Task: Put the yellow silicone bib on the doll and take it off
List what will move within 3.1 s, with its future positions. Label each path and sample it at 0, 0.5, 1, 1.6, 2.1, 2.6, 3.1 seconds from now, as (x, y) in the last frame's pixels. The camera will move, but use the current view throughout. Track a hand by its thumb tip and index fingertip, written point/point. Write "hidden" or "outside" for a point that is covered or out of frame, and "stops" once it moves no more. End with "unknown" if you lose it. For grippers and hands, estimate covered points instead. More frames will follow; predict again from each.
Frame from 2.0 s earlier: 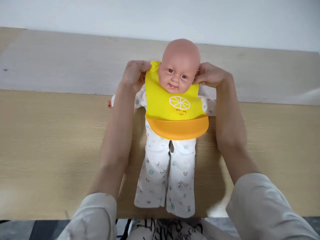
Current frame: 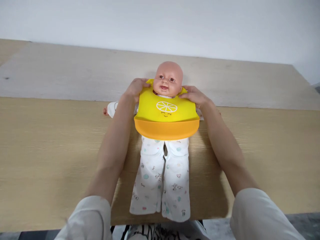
yellow silicone bib: (166, 112) (166, 112) (165, 112) (167, 114) (168, 117) (168, 116) (173, 117)
baby doll in white pajamas: (165, 132) (165, 131) (163, 130) (166, 130) (166, 130) (167, 132) (175, 137)
right hand: (178, 99)/(174, 92) (178, 99)/(175, 95) (178, 98)/(179, 97) (190, 110)/(188, 104) (192, 125)/(195, 118) (187, 118)/(185, 113) (196, 135)/(192, 130)

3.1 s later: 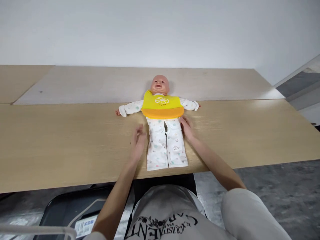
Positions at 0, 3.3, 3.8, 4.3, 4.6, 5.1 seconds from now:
left hand: (145, 134)/(143, 128) (165, 167)/(167, 162) (167, 172)/(167, 164) unknown
right hand: (179, 118)/(178, 117) (162, 171)/(158, 171) (163, 171)/(158, 172) stops

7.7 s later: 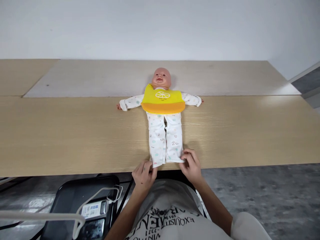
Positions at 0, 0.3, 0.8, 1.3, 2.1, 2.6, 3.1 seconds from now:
left hand: (154, 162)/(153, 166) (154, 160)/(151, 160) (159, 157)/(160, 159) (151, 159)/(152, 158) (144, 96)/(150, 96) (145, 99)/(149, 97) (147, 98)/(151, 96)
right hand: (183, 159)/(182, 160) (176, 161)/(180, 161) (173, 159)/(169, 157) (183, 157)/(183, 153) (180, 98)/(178, 99) (184, 93)/(185, 98) (169, 86)/(169, 86)

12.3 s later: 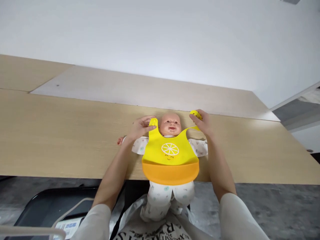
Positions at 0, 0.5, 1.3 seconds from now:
yellow silicone bib: (170, 155) (167, 160) (219, 151)
left hand: (157, 128)/(156, 118) (165, 144)/(164, 138) (145, 148)/(149, 145)
right hand: (190, 115)/(192, 118) (167, 147)/(168, 139) (239, 127)/(241, 129)

